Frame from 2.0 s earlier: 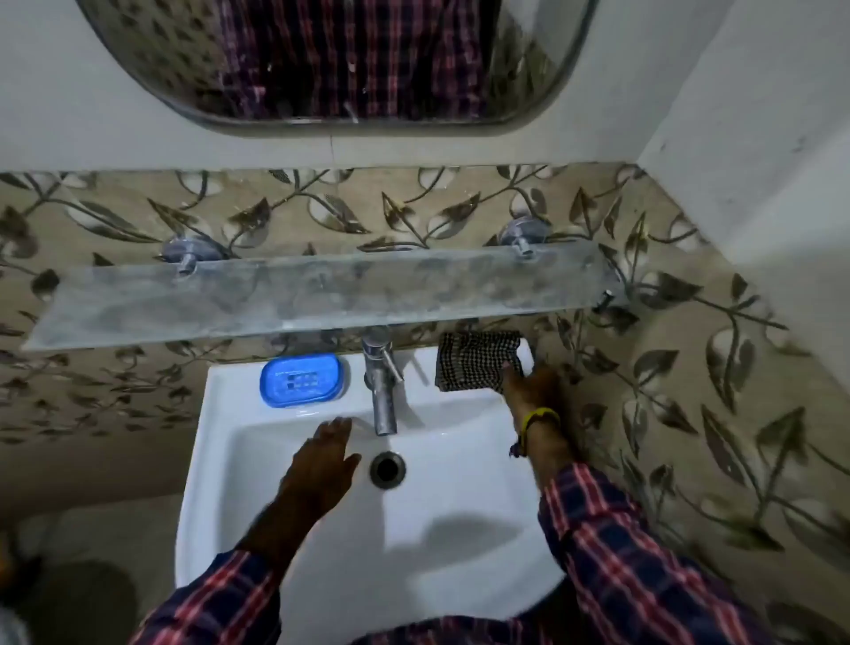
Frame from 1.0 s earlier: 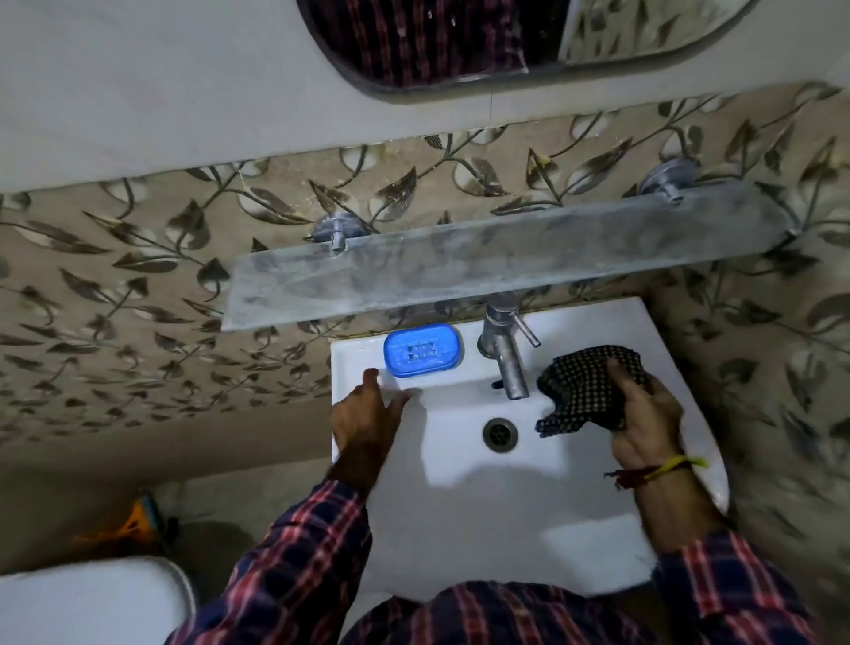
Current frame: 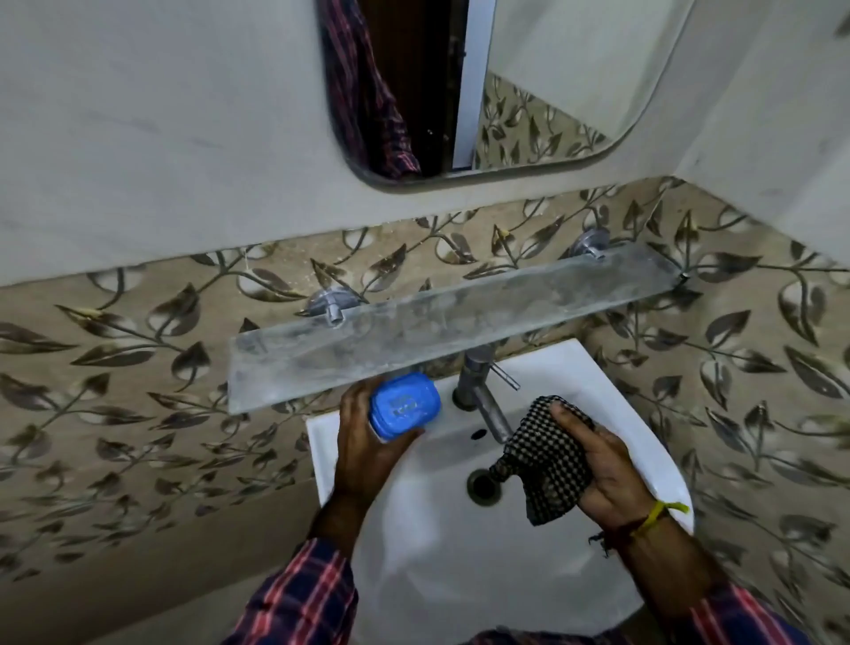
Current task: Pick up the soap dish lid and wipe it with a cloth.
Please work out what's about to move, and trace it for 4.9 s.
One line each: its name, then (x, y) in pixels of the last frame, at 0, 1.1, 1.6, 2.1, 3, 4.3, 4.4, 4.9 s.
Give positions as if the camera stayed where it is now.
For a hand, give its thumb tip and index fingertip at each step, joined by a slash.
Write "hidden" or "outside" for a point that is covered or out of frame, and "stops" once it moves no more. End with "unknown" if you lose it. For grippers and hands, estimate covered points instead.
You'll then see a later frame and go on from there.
blue slotted soap dish lid: (405, 404) (498, 505) (524, 493) (510, 474) (505, 447) (483, 423) (480, 425) (478, 418)
black and white checkered cloth: (546, 456) (630, 475) (586, 503) (566, 484) (563, 479) (535, 466) (535, 475) (534, 473)
left hand: (421, 427)/(385, 380) (468, 466)/(504, 458) (516, 447)/(516, 421) (503, 424)/(504, 397) (497, 400)/(509, 379) (480, 364)/(480, 369) (475, 365)/(476, 373) (456, 359)/(481, 374)
right hand: (551, 411)/(537, 407) (598, 442)/(587, 440) (548, 450)/(529, 455) (528, 436)/(508, 428) (524, 448)/(511, 443) (522, 468)/(508, 461) (520, 475)/(504, 470) (521, 475)/(515, 461)

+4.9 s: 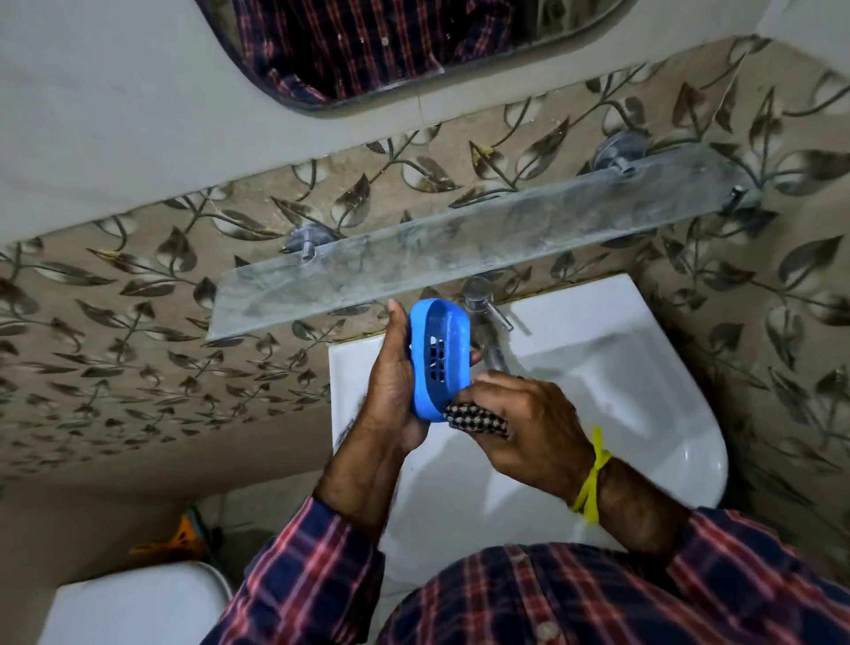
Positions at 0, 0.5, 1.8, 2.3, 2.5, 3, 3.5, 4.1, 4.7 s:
blue slotted soap dish lid: (440, 359) (441, 347) (437, 371) (449, 367) (441, 370) (445, 362) (440, 388) (454, 394) (462, 416)
black and white checkered cloth: (477, 419) (498, 406) (482, 422) (512, 415) (498, 418) (484, 430) (457, 428) (529, 394) (464, 400)
left hand: (400, 298)/(451, 314) (440, 344)/(445, 310) (392, 302)/(447, 311) (477, 414)/(434, 337) (464, 393)/(442, 325) (387, 345)/(468, 350) (375, 325)/(468, 356) (410, 342)/(469, 346) (415, 359)/(488, 370)
right hand: (464, 419)/(457, 404) (450, 376)/(444, 367) (449, 436)/(463, 429) (464, 403)/(466, 390) (445, 398)/(445, 389) (443, 410)/(444, 408) (440, 440)/(460, 429) (492, 375)/(493, 368) (473, 414)/(439, 365)

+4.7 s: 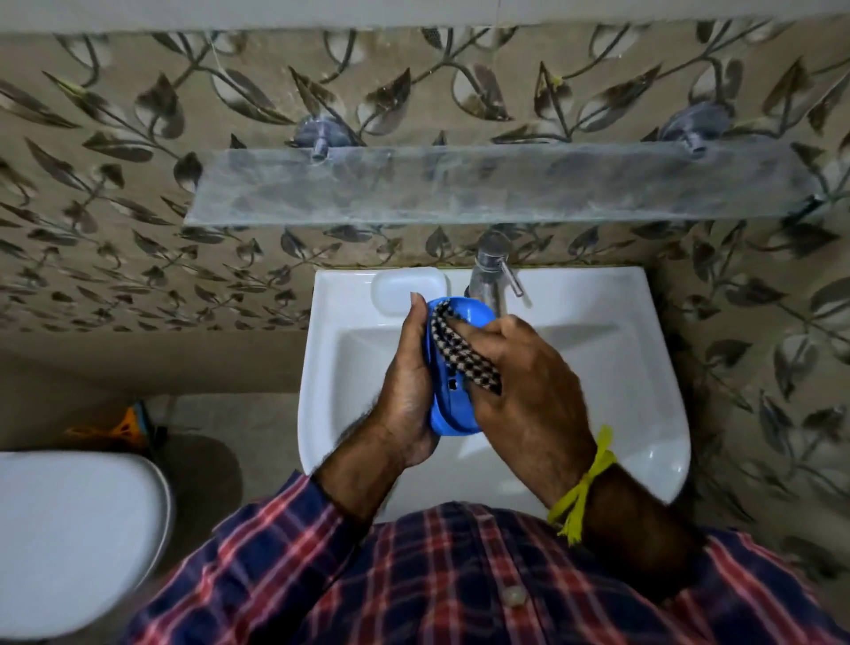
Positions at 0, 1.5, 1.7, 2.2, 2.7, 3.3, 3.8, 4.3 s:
blue slotted soap dish lid: (454, 372) (449, 328) (445, 332) (441, 330) (438, 326) (446, 342) (436, 343) (433, 339)
black and white checkered cloth: (465, 356) (436, 366) (447, 373) (466, 381) (451, 386) (462, 336) (439, 349) (440, 345)
left hand: (419, 301)/(492, 331) (409, 275)/(480, 307) (408, 276)/(478, 308) (409, 271)/(476, 305) (402, 267)/(472, 307) (417, 278)/(480, 309) (408, 282)/(471, 309) (412, 283)/(470, 311)
right hand: (471, 373)/(447, 313) (459, 383)/(425, 336) (464, 382)/(433, 339) (478, 379)/(439, 359) (470, 390)/(433, 362) (475, 352)/(471, 334) (460, 359)/(445, 312) (459, 365)/(452, 327)

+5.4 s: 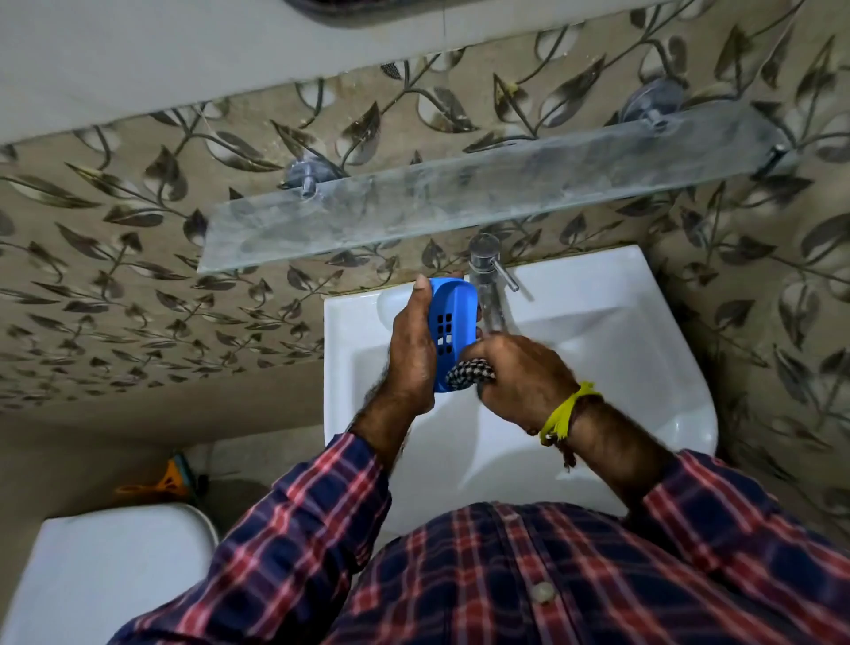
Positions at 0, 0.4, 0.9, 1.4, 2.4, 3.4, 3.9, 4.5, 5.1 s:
blue slotted soap dish lid: (452, 332) (438, 322) (450, 362) (429, 368) (411, 340) (410, 344) (408, 345) (422, 352) (409, 348)
black and white checkered cloth: (469, 374) (495, 407) (480, 346) (448, 357) (458, 353) (440, 362) (441, 351) stops
left hand: (425, 276)/(470, 290) (416, 270)/(453, 282) (469, 356)/(469, 359) (434, 352)/(443, 338) (424, 329)/(420, 312) (424, 344)/(422, 342) (416, 342)/(413, 339) (431, 352)/(423, 342) (414, 345)/(402, 344)
right hand: (486, 379)/(453, 372) (487, 405)/(458, 401) (498, 348)/(461, 310) (472, 352)/(433, 318) (468, 343)/(442, 303) (457, 355)/(425, 319) (456, 341)/(429, 311) (468, 333)/(442, 310) (469, 331)/(434, 299)

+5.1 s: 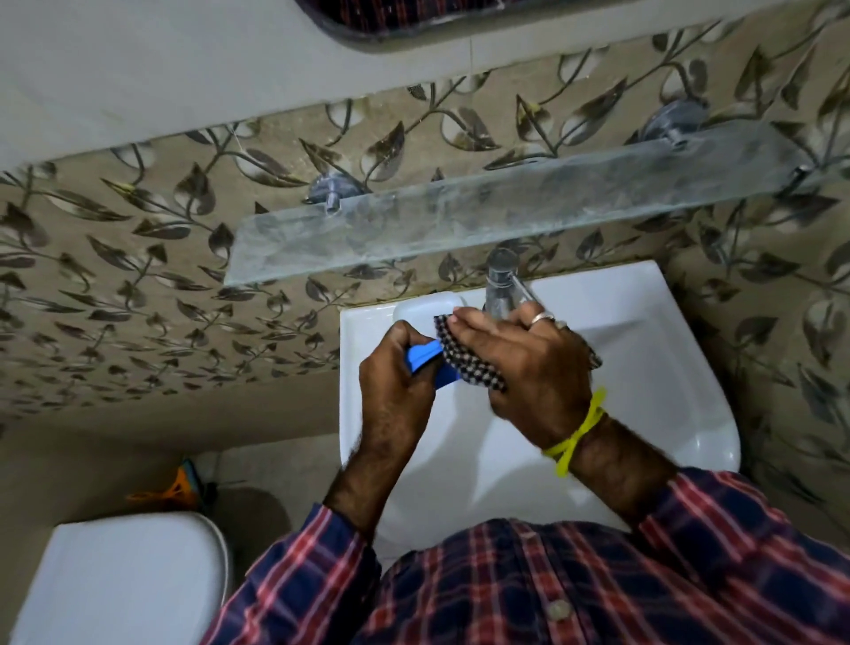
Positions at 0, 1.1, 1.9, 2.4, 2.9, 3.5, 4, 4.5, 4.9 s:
blue slotted soap dish lid: (430, 360) (443, 351) (427, 344) (437, 339) (443, 325) (439, 319) (425, 303) (460, 278) (436, 195)
black and white checkered cloth: (467, 362) (471, 347) (456, 351) (469, 324) (496, 321) (499, 337) (508, 375) (526, 347) (522, 335)
left hand: (434, 357)/(425, 357) (444, 348)/(444, 353) (444, 340)/(443, 330) (446, 316)/(445, 306) (436, 292)/(429, 281) (426, 291)/(419, 283) (388, 280)/(393, 282) (420, 258)/(400, 262) (429, 184)/(382, 196)
right hand: (492, 345)/(457, 312) (501, 338)/(466, 301) (487, 342)/(446, 301) (477, 324)/(460, 276) (499, 334)/(489, 274) (502, 347)/(489, 293) (513, 388)/(488, 344) (519, 352)/(508, 334) (522, 342)/(511, 323)

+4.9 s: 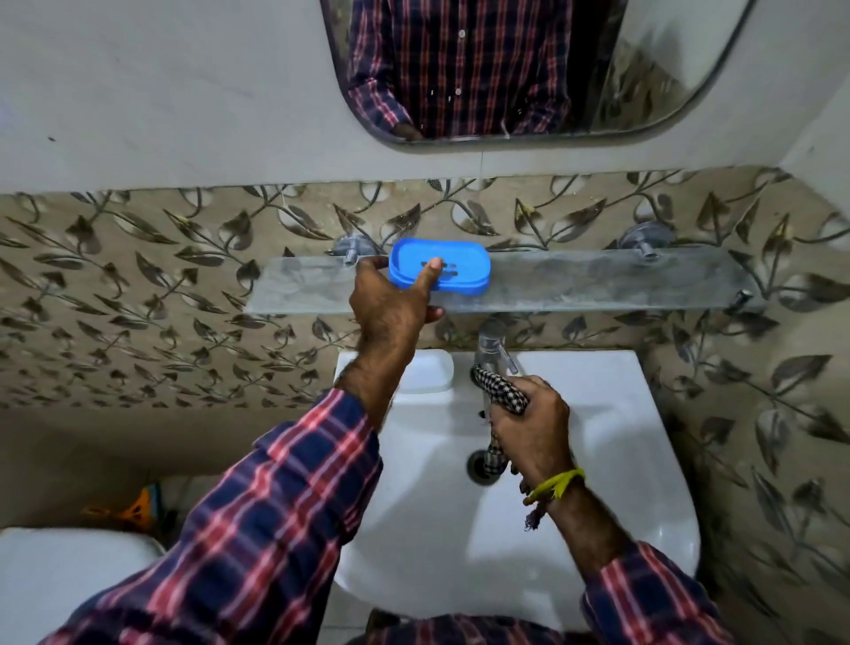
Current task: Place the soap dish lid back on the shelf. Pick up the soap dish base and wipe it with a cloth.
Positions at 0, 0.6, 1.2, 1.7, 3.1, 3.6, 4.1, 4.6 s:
white soap dish base: (425, 371) (425, 371) (410, 369) (458, 414) (489, 428) (486, 438) (487, 434) (462, 447)
black and white checkered cloth: (498, 399) (513, 441) (548, 466) (527, 451) (487, 440) (482, 455) (480, 478) (468, 500)
left hand: (433, 257)/(393, 260) (412, 358)/(392, 357) (416, 403)/(403, 355) (399, 438)/(450, 414) (449, 397)/(472, 396) (442, 390)/(465, 387) (434, 393)/(461, 387) (420, 394)/(449, 391)
right hand: (498, 406)/(490, 386) (506, 434)/(507, 434) (542, 452)/(545, 461) (522, 450)/(519, 443) (462, 401)/(467, 396) (453, 420)/(459, 409) (445, 447)/(454, 437) (432, 471)/(432, 469)

